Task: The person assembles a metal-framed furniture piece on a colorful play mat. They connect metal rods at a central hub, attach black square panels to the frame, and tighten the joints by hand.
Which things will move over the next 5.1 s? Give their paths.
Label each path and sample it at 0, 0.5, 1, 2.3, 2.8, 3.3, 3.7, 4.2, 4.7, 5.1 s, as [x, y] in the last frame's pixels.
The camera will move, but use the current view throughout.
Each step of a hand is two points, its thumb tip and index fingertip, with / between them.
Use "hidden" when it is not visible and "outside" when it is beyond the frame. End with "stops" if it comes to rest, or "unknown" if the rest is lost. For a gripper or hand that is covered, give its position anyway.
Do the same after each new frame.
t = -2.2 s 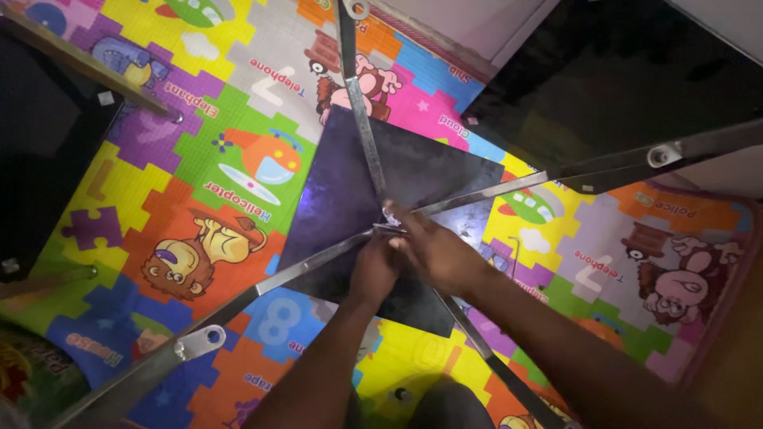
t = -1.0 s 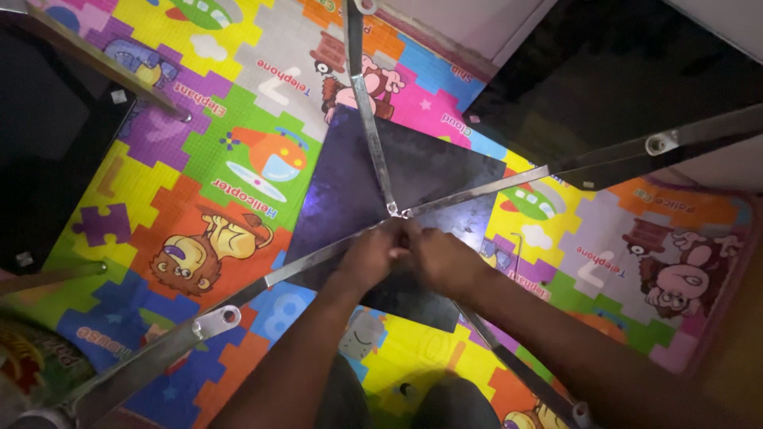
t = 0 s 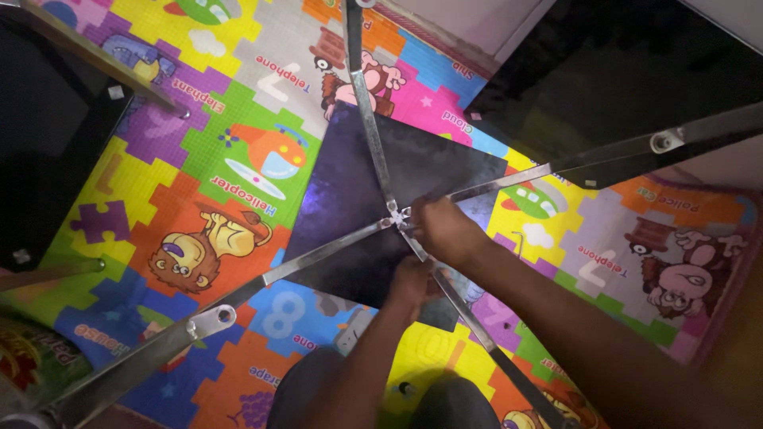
bent chrome table leg: [491, 348] [474, 360] [474, 361] [479, 365] [474, 362] [473, 365] [474, 360] [479, 367] [491, 362] [491, 356]
left hand: [431, 262]/[434, 264] [430, 263]/[429, 268] [431, 260]/[432, 275] [431, 261]/[437, 264] [430, 258]/[427, 270] [427, 263]/[432, 272] [438, 277]/[442, 280] [413, 250]/[410, 229] [405, 234]/[408, 230] [433, 265]/[423, 250]
right hand: [418, 230]/[420, 225] [412, 229]/[414, 221] [413, 222]/[426, 219] [419, 267]/[420, 256] [409, 234]/[412, 228] [417, 242]/[412, 239] [405, 233]/[416, 221] [433, 219]/[432, 217] [408, 212]/[421, 221] [402, 257]/[388, 233]

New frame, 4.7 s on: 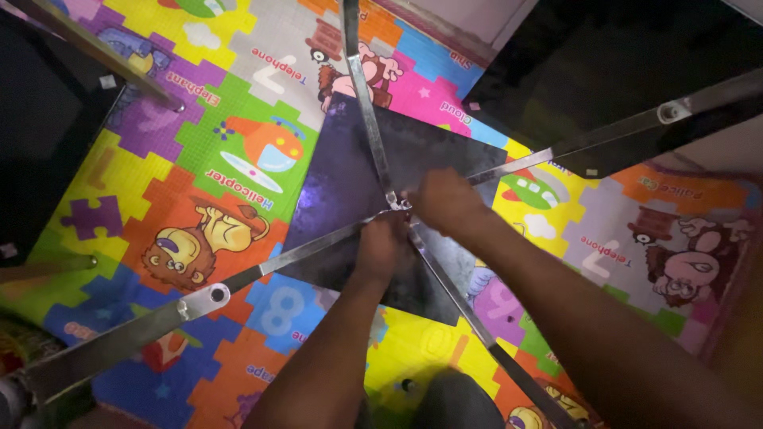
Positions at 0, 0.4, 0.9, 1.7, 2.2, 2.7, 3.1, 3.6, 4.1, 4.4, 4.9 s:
bent chrome table leg: [492, 346] [492, 343] [490, 354] [467, 269] [517, 305] [512, 298] stops
folding hex key set: hidden hidden hidden hidden hidden [531, 372] [538, 324] [525, 382] [517, 363] [535, 361] [567, 356]
left hand: [405, 225]/[407, 221] [432, 257]/[423, 242] [425, 248]/[419, 244] [411, 235]/[401, 237] [388, 233]/[362, 230] [377, 227]/[370, 225] [421, 261]/[414, 259] [515, 305]/[505, 301] [539, 285]/[531, 282] [544, 281]/[540, 280] [553, 301]/[549, 290]
right hand: [407, 202]/[421, 212] [401, 247]/[387, 224] [404, 259]/[394, 236] [451, 263]/[457, 262] [520, 309]/[515, 312] [555, 343]/[550, 346] [529, 323]/[531, 320] [518, 340]/[514, 344] [522, 325]/[519, 327] [549, 323]/[540, 314] [569, 319]/[560, 317]

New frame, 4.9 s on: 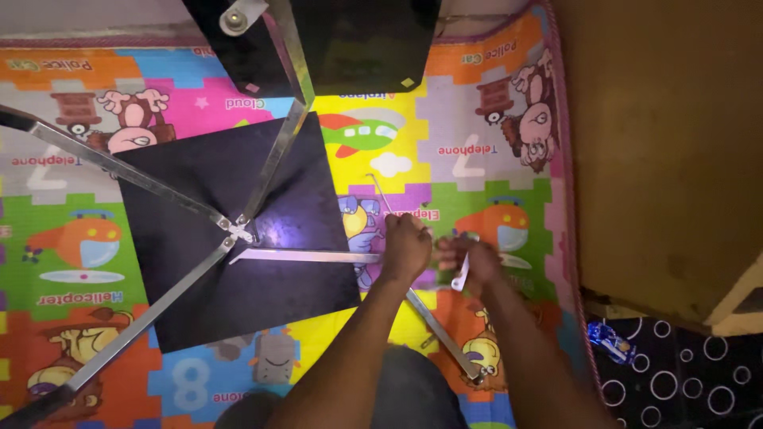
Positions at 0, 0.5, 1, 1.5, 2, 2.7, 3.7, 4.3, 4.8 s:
folding hex key set: [460, 274] [443, 299] [462, 269] [471, 262] [458, 285] [453, 280] [277, 288] [237, 301] [234, 299]
small metal bolt: hidden hidden [439, 216] [441, 206] [421, 181] hidden [377, 142] stops
left hand: [423, 232]/[416, 224] [430, 216]/[420, 210] [441, 211]/[439, 205] [451, 198]/[442, 189] [421, 180]/[417, 177] [375, 156]/[365, 133] [231, 296]/[242, 294] [216, 295]/[213, 277] [215, 287]/[225, 285]
right hand: [446, 240]/[438, 242] [431, 268]/[421, 270] [462, 235]/[455, 234] [466, 233]/[460, 234] [456, 245]/[446, 247] [452, 241]/[453, 238] [277, 255]/[270, 248] [238, 321]/[239, 308] [220, 322]/[221, 302]

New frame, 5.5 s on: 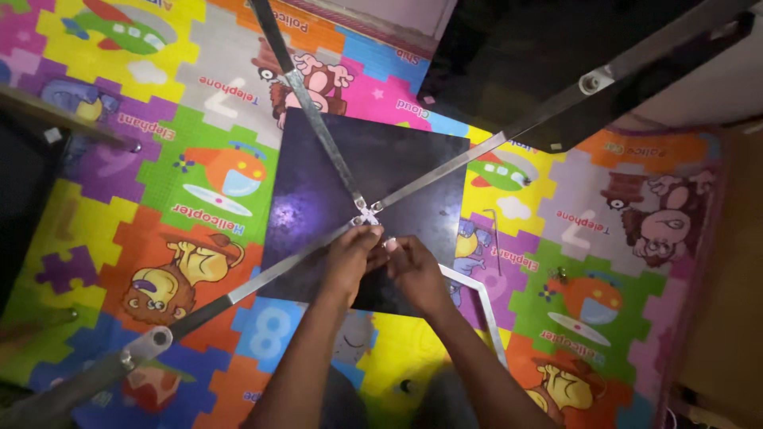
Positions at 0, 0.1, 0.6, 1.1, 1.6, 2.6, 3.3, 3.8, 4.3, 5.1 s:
folding hex key set: [389, 245] [391, 242] [387, 243] [385, 243] [376, 222] [383, 213] [377, 212] [388, 201] [416, 262] [478, 226]
left hand: [374, 235]/[378, 235] [373, 230]/[376, 225] [369, 220]/[372, 211] [371, 214]/[377, 207] [372, 221]/[377, 208] [369, 208]/[374, 199] [379, 215]/[377, 200] [373, 211]/[378, 200] [379, 214]/[374, 209] [380, 216]/[386, 202]
right hand: [392, 245]/[389, 250] [391, 246]/[387, 247] [384, 227]/[380, 228] [380, 224]/[375, 226] [375, 215]/[373, 218] [376, 222]/[382, 205] [384, 203]/[374, 205] [406, 202]/[391, 190] [427, 258]/[425, 266] [468, 222]/[468, 218]

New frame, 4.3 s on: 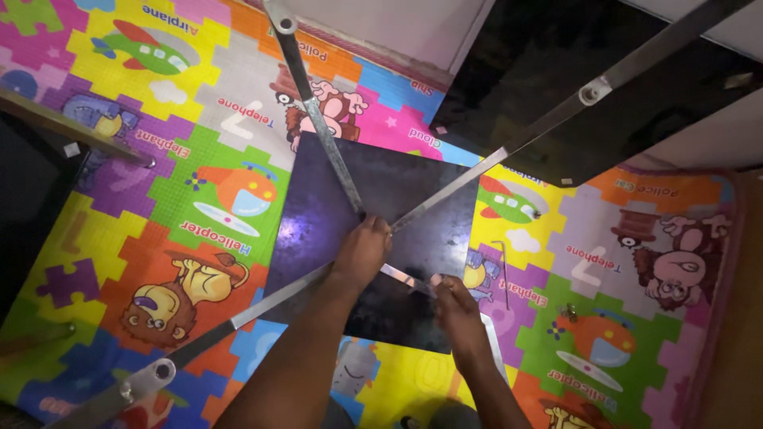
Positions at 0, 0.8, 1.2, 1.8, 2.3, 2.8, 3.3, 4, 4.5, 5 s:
bent chrome table leg: [503, 153] [503, 153] [511, 151] [523, 159] [535, 176] [556, 209] [592, 248] [725, 295] [740, 303] [717, 303]
folding hex key set: [424, 286] [488, 253] [512, 168] [521, 180] [519, 199] [527, 230] [563, 267] [669, 322] [678, 340] [673, 332]
left hand: [388, 236]/[383, 231] [389, 238]/[396, 225] [387, 239]/[389, 232] [392, 235]/[392, 224] [386, 241]/[389, 228] [390, 240]/[382, 226] [407, 255]/[406, 248] [511, 239]/[513, 232] [548, 227]/[541, 225] [509, 250]/[512, 233]
right hand: [435, 283]/[433, 291] [477, 249]/[477, 245] [477, 163]/[490, 166] [493, 174]/[499, 171] [498, 187]/[501, 186] [504, 213]/[508, 215] [540, 244]/[544, 250] [640, 295]/[648, 302] [648, 315]/[651, 320] [642, 320]/[645, 325]

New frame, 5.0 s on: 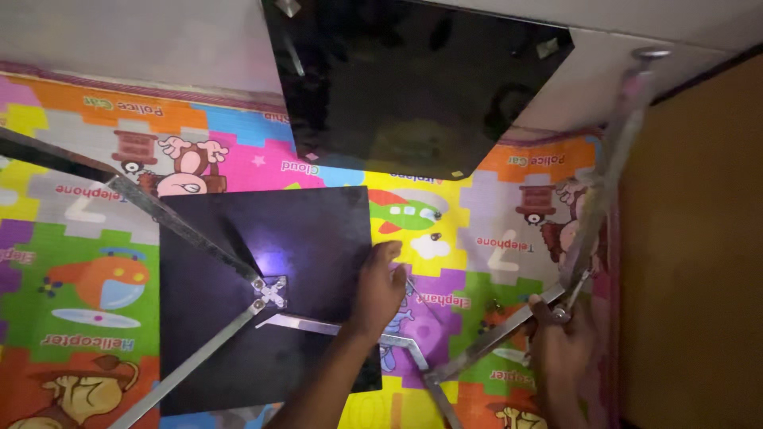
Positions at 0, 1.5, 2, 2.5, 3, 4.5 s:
bent chrome table leg: [411, 343] [396, 346] stops
bent chrome table leg: [564, 290] [543, 308] [541, 316] [549, 304] [554, 307] [544, 310]
folding hex key set: [565, 306] [539, 318] [534, 340] stops
left hand: [401, 264]/[399, 245] [414, 383]/[428, 368] [442, 337]/[441, 339] [491, 186]/[492, 158] [494, 179]/[490, 175] [501, 309]/[493, 291]
right hand: [537, 302]/[541, 305] [528, 321]/[532, 324] [521, 326]/[531, 323] stops

